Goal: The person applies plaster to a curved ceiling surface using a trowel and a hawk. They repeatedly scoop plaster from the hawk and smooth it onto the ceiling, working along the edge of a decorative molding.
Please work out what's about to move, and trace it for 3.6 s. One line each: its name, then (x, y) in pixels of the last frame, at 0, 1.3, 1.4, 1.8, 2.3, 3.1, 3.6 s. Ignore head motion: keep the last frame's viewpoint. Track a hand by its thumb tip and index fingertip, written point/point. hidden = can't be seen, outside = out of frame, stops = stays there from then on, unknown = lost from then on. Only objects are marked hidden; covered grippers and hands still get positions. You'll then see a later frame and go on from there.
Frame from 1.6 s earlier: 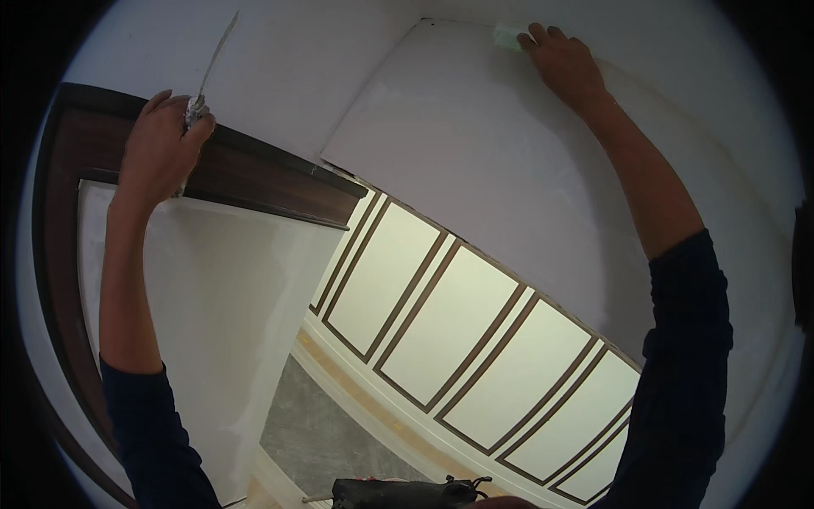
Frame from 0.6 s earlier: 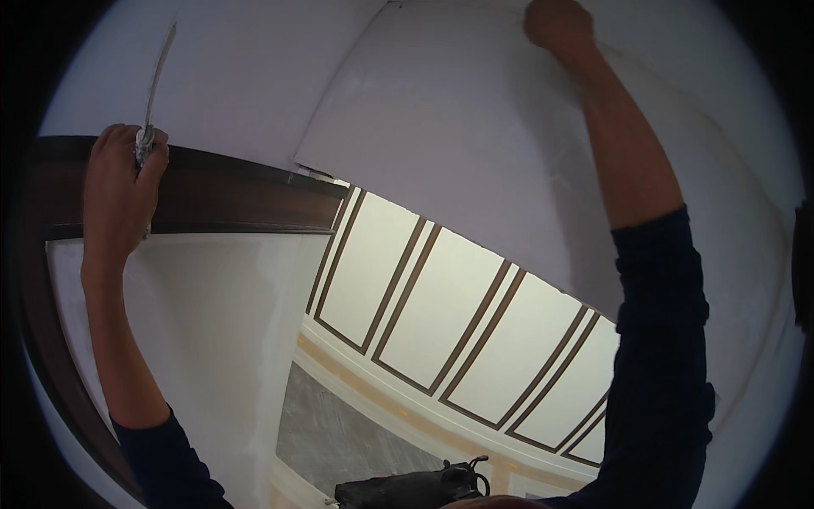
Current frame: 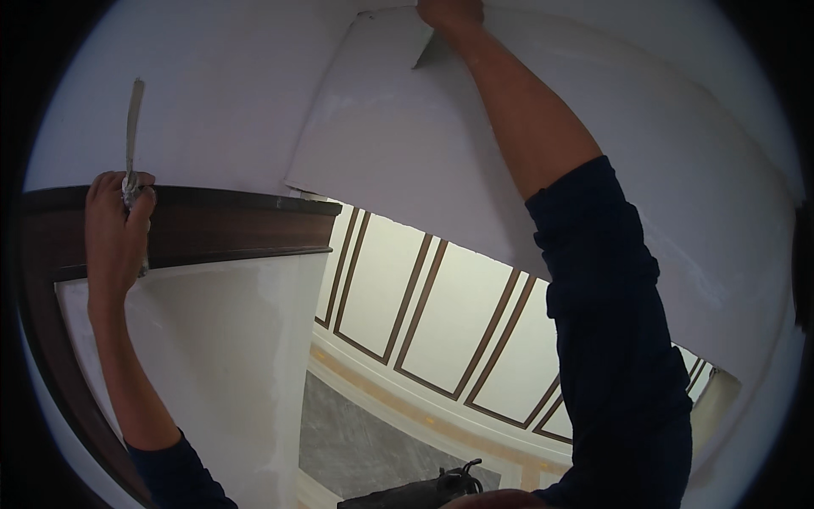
green plastic plaster scraper: (432, 46) (531, 32) (536, 37) (533, 31) (545, 44) (667, 93) (428, 25)
left hand: (140, 188)/(140, 187) (135, 197)/(136, 184) (136, 198)/(137, 185) (136, 198)/(135, 184) (136, 198)/(134, 181) (140, 195)/(137, 180) (128, 207)/(125, 194)
right hand: outside (562, 46)/(541, 28) (569, 37)/(556, 19) (553, 18)/(557, 24) (554, 16)/(559, 20) (683, 89)/(686, 78) outside/(455, 7)

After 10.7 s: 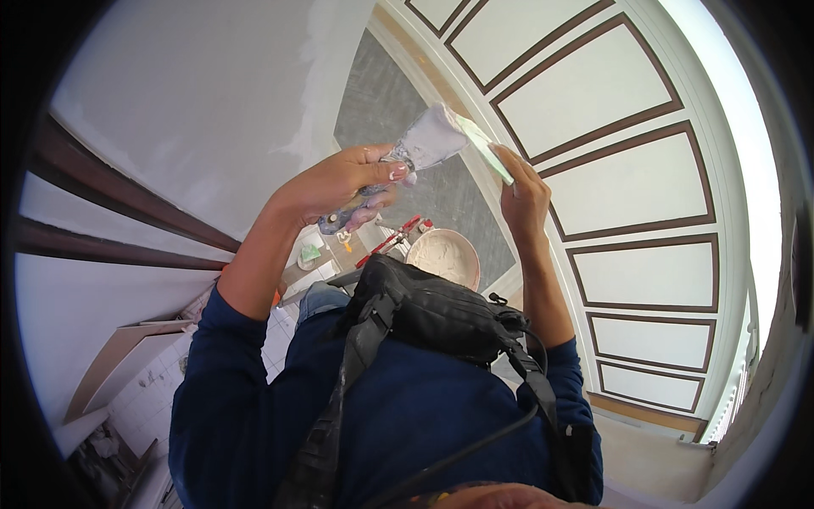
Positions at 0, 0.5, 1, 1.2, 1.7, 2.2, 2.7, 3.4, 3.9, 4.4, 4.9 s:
metal putty knife: (401, 163) (423, 167) (480, 182) (478, 183) (458, 143) (492, 206) (472, 143) (404, 52) (364, 47) (374, 55) (410, 89)
green plastic plaster scraper: (483, 146) (575, 124) (572, 119) (553, 120) (565, 136) (547, 105) (533, 171) (454, 111) (470, 118) stops
left hand: (404, 161)/(408, 177) (424, 174)/(423, 183) (485, 188)/(475, 209) (485, 186)/(473, 209) (459, 143)/(458, 165) (495, 206)/(486, 230) (467, 123)/(470, 154) (385, 60)/(401, 39) (334, 49)/(360, 22) (376, 76)/(359, 66) (405, 96)/(416, 73)
right hand: (506, 169)/(493, 146) (555, 110)/(545, 123) (547, 102)/(519, 116) (539, 112)/(509, 127) (535, 119)/(521, 136) (535, 105)/(504, 120) (507, 141)/(480, 152) (488, 132)/(467, 119) (493, 141)/(468, 116) (503, 142)/(486, 130) (493, 139)/(483, 131)

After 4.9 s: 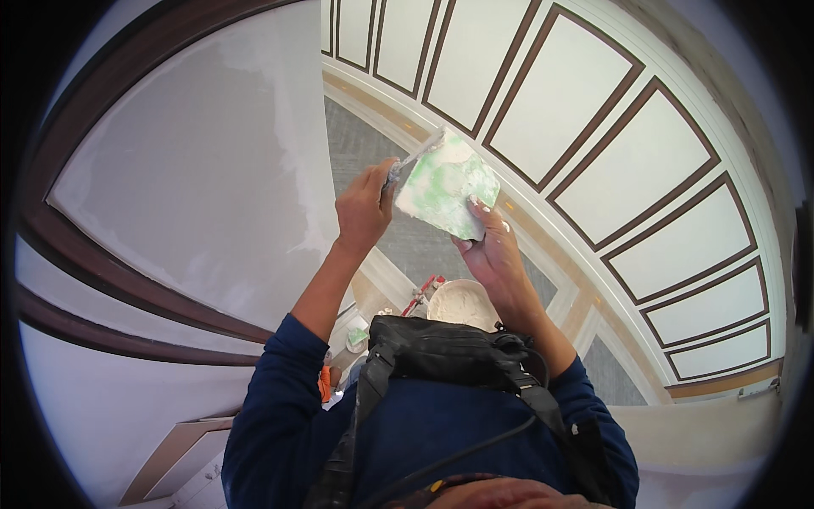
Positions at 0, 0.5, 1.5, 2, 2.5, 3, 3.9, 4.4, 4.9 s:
metal putty knife: (396, 174) (342, 182) (427, 223) (387, 195) (376, 188) (167, 151) (94, 92) (94, 94) (94, 99)
green plastic plaster scraper: (448, 185) (480, 164) (477, 177) (470, 198) (449, 212) (467, 197) hidden hidden hidden
left hand: (394, 181)/(395, 159) (352, 203)/(353, 201) (425, 236)/(425, 251) (385, 216)/(382, 204) (362, 204)/(370, 182) (181, 152)/(167, 152) (96, 102)/(95, 104) (99, 105)/(94, 107) (94, 111)/(93, 113)
right hand: (475, 195)/(467, 190) (495, 187)/(494, 175) (486, 205)/(486, 192) (496, 215)/(488, 203) (477, 224)/(460, 212) (494, 225)/(487, 200) unknown

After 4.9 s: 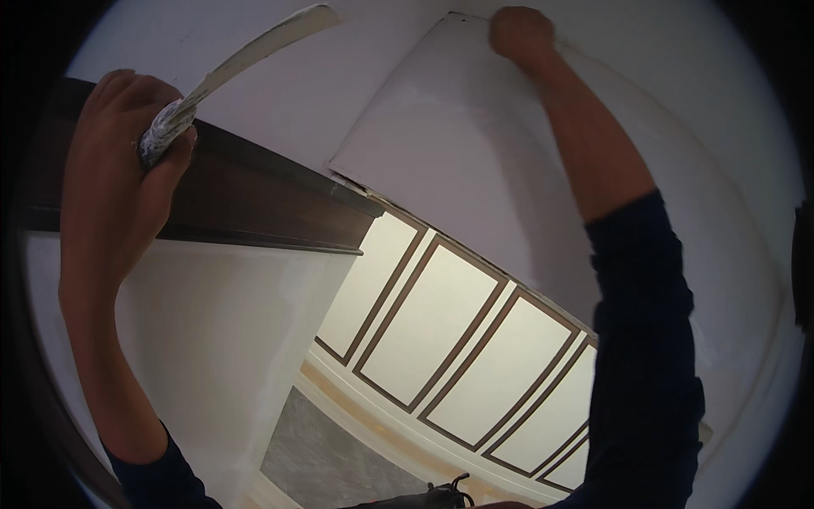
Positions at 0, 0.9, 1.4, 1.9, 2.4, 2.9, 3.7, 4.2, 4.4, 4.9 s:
metal putty knife: (184, 109) (172, 114) (156, 108) (161, 117) (182, 115) (181, 117) (178, 116) (201, 126) (197, 132) (176, 128)
green plastic plaster scraper: (518, 48) (552, 50) (493, 52) (604, 85) (444, 34) (501, 55) (488, 46) (502, 65) (572, 92) (549, 92)
left hand: (169, 127)/(162, 127) (154, 132)/(143, 140) (133, 129)/(124, 142) (141, 127)/(130, 142) (162, 135)/(151, 139) (158, 134)/(150, 135) (159, 129)/(152, 135) (170, 143)/(171, 136) (166, 142)/(168, 137) (154, 133)/(150, 132)
right hand: (500, 32)/(504, 33) (533, 23)/(534, 17) (531, 29)/(537, 32) (619, 74)/(622, 72) (462, 14)/(465, 22) (525, 49)/(535, 54) (513, 24)/(512, 39) (531, 43)/(535, 54) (582, 85)/(590, 89) (565, 83)/(577, 80)

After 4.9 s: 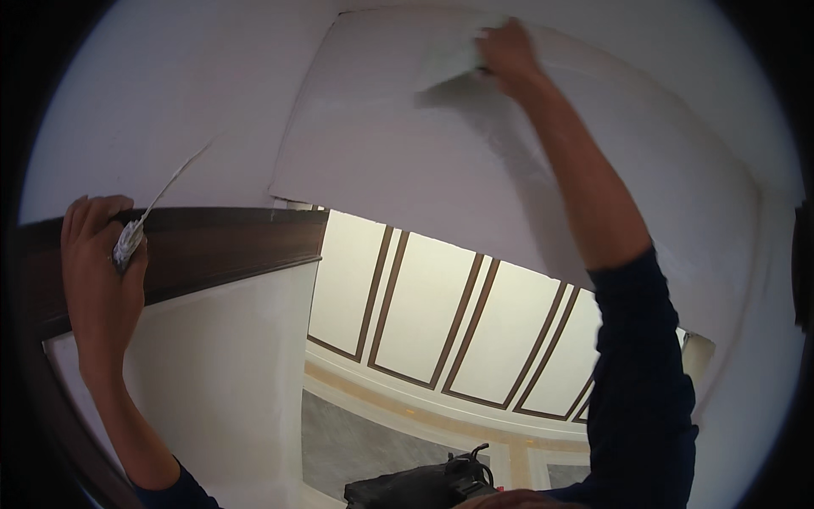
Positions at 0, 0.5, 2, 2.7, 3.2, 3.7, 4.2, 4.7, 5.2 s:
metal putty knife: (137, 227) (135, 227) (117, 213) (134, 202) (156, 200) (165, 197) (177, 199) (180, 202) (182, 205)
green plastic plaster scraper: (455, 61) (493, 50) (563, 46) (436, 25) (359, 29) (334, 42) (350, 44) (370, 39) (342, 65)
left hand: (122, 237)/(119, 238) (119, 237)/(116, 230) (107, 221)/(107, 214) (118, 214)/(117, 208) (134, 232)/(134, 232) (137, 228)/(135, 226) (154, 226)/(152, 225) (161, 223)/(159, 224) (172, 227)/(169, 225)
right hand: (468, 48)/(480, 40) (537, 59)/(539, 46) (499, 7)/(500, 11) outside (365, 38)/(350, 30) (355, 29)/(355, 27) (358, 38)/(365, 33) (378, 27)/(387, 27) (360, 70)/(363, 63)

